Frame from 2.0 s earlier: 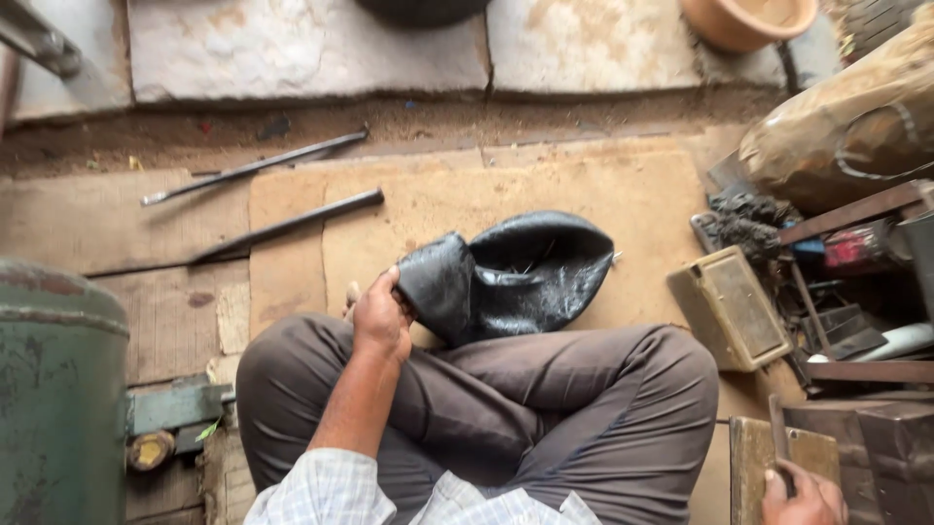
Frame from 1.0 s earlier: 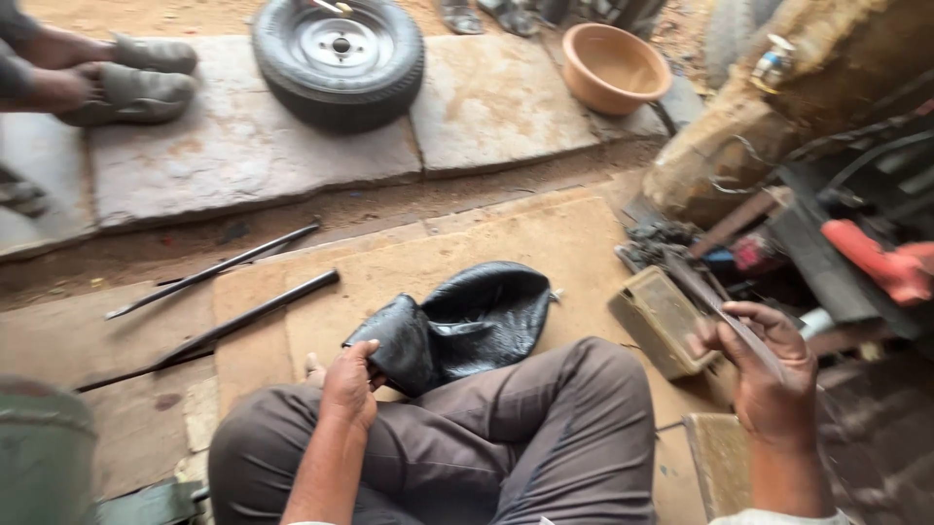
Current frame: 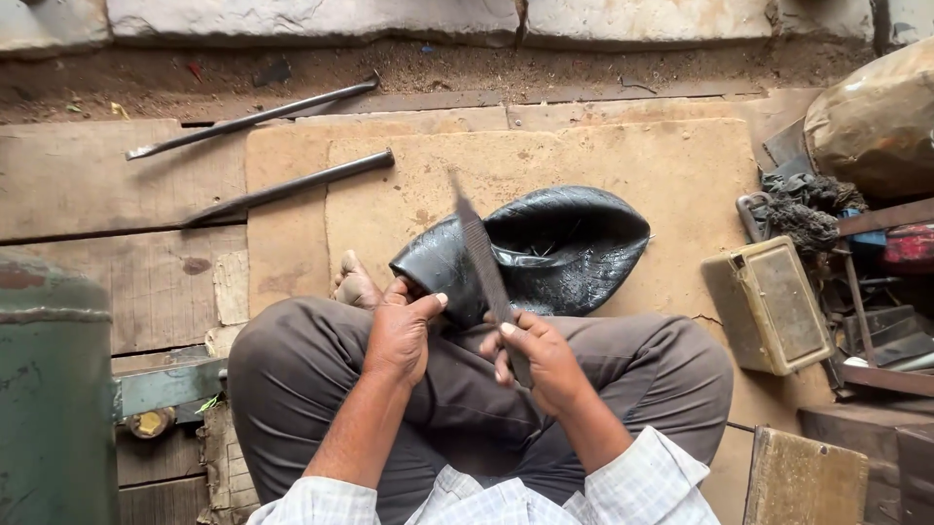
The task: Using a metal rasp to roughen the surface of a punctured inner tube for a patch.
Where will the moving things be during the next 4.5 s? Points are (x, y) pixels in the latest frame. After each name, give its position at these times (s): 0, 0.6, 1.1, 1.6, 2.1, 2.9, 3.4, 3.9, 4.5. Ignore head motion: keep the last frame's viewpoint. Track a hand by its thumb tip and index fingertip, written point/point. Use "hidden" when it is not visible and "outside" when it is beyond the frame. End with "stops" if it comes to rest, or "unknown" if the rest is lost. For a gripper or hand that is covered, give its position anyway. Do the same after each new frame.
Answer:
long metal rasp: (486, 271) (586, 269) (468, 306) (430, 230) (435, 279) (470, 281) (447, 233) (438, 220) (448, 232)
right hand: (507, 325)/(490, 321) (590, 300)/(547, 310) (494, 355)/(488, 321) (455, 290)/(454, 259) (458, 330)/(458, 293) (495, 331)/(490, 294) (467, 282)/(466, 250) stops

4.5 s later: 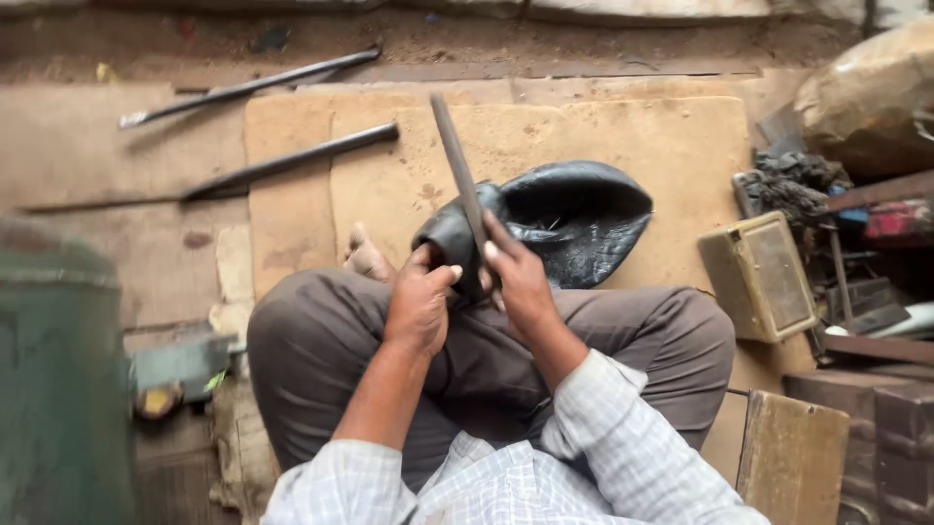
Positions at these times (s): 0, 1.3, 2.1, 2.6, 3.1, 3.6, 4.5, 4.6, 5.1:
long metal rasp: (468, 201) (496, 278) (462, 255) (483, 301) (499, 315) (500, 294) (457, 197) (472, 218) (464, 198)
right hand: (488, 258)/(483, 225) (524, 323)/(515, 289) (489, 307)/(480, 270) (504, 349)/(497, 313) (526, 361)/(517, 329) (531, 345)/(519, 309) (475, 258)/(470, 222) (493, 269)/(487, 234) (484, 245)/(480, 212)

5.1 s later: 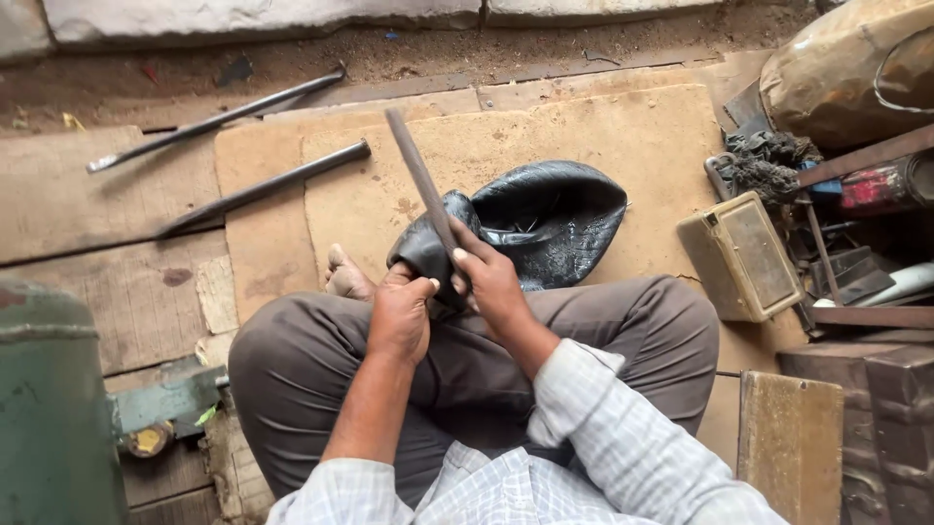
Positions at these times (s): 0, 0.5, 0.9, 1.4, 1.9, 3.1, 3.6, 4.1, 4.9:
long metal rasp: (433, 209) (435, 222) (471, 312) (481, 322) (479, 290) (485, 318) (472, 281) (457, 236) (477, 319)
right hand: (457, 253)/(452, 221) (457, 268)/(452, 234) (499, 361)/(487, 330) (511, 365)/(500, 335) (514, 333)/(501, 298) (514, 366)/(502, 330) (502, 325)/(492, 291) (481, 281)/(472, 248) (504, 370)/(495, 336)

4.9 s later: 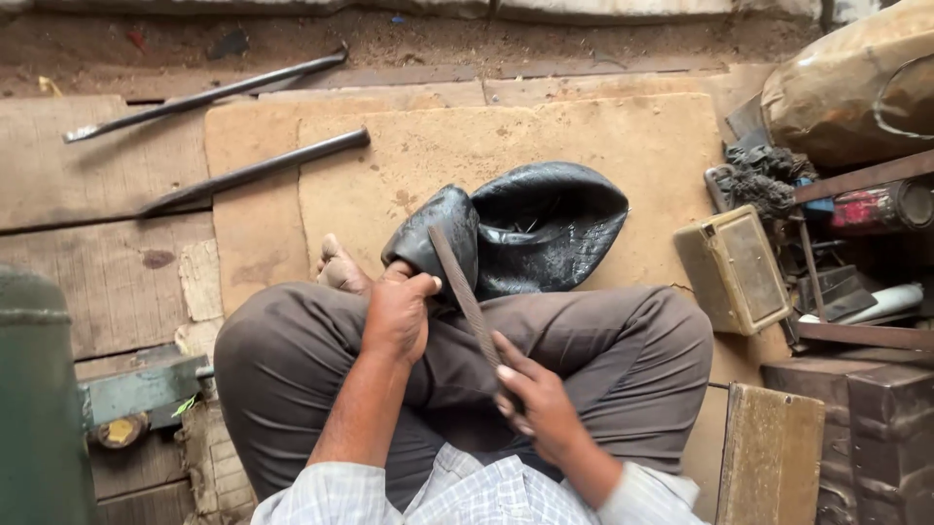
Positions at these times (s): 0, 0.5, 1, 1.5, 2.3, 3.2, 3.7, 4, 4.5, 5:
long metal rasp: (476, 318) (480, 320) (462, 280) (453, 217) (473, 318) (436, 198) (435, 206) (475, 313) (479, 275) (450, 229)
left hand: (437, 280)/(439, 253) (433, 278)/(433, 244) (426, 276)/(420, 239) (429, 272)/(426, 236) (432, 272)/(427, 236) (441, 279)/(440, 245) (441, 278)/(442, 251) (439, 275)/(437, 241) stops
right hand: (503, 372)/(493, 335) (511, 369)/(501, 336) (495, 331)/(484, 296) (479, 262)/(470, 229) (507, 371)/(495, 336) (465, 255)/(457, 220) (460, 263)/(454, 229) (507, 362)/(496, 327) (507, 323)/(498, 287) (478, 283)/(470, 246)

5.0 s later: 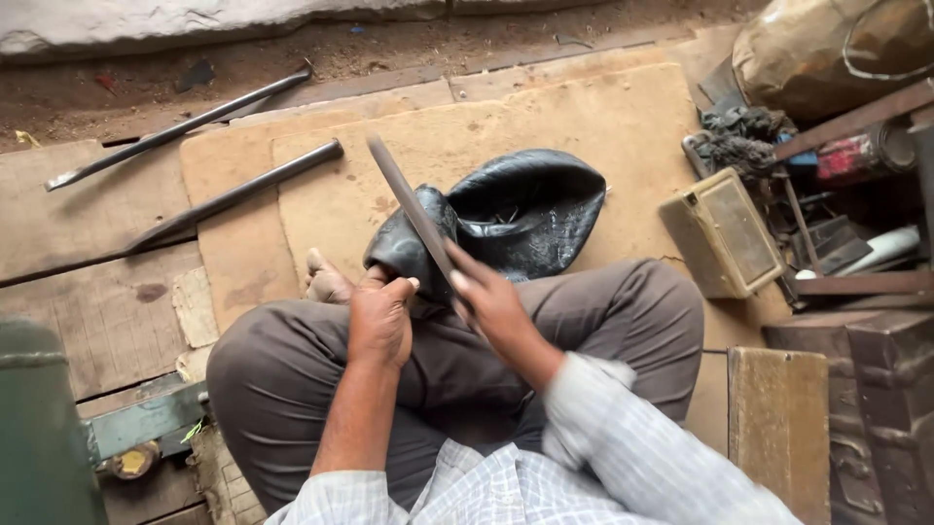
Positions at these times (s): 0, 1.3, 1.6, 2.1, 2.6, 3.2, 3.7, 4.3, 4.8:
long metal rasp: (425, 230) (466, 299) (416, 221) (424, 263) (450, 297) (452, 307) (466, 314) (462, 323) (453, 287)
right hand: (458, 280)/(447, 245) (499, 346)/(486, 310) (443, 267)/(434, 236) (452, 305)/(441, 269) (488, 344)/(476, 312) (480, 350)/(469, 315) (503, 355)/(489, 320) (499, 372)/(485, 337) (494, 333)/(481, 299)

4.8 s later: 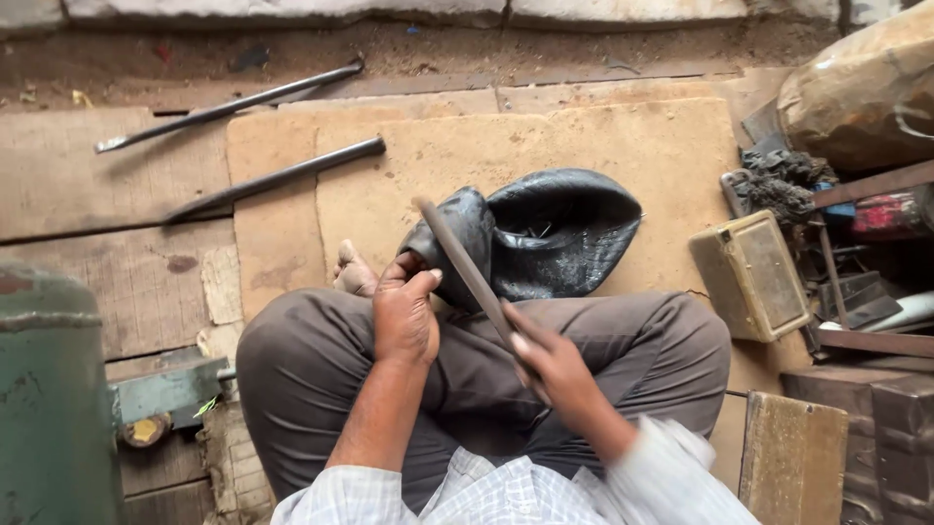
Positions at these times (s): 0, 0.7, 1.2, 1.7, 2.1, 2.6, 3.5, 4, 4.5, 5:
long metal rasp: (482, 292) (490, 313) (477, 282) (460, 220) (450, 243) (465, 297) (472, 235) (455, 208) (445, 227) (466, 278)
left hand: (436, 272)/(427, 247) (441, 271)/(432, 251) (445, 272)/(441, 252) (450, 277)/(443, 253) (451, 284)/(451, 260) (446, 278)/(446, 251) stops
right hand: (519, 342)/(507, 307) (530, 366)/(517, 332) (511, 331)/(499, 295) (488, 274)/(477, 239) (477, 297)/(471, 260) (496, 353)/(485, 314) (498, 286)/(488, 249) (479, 260)/(472, 226) (474, 285)/(466, 248) (495, 332)/(487, 292)

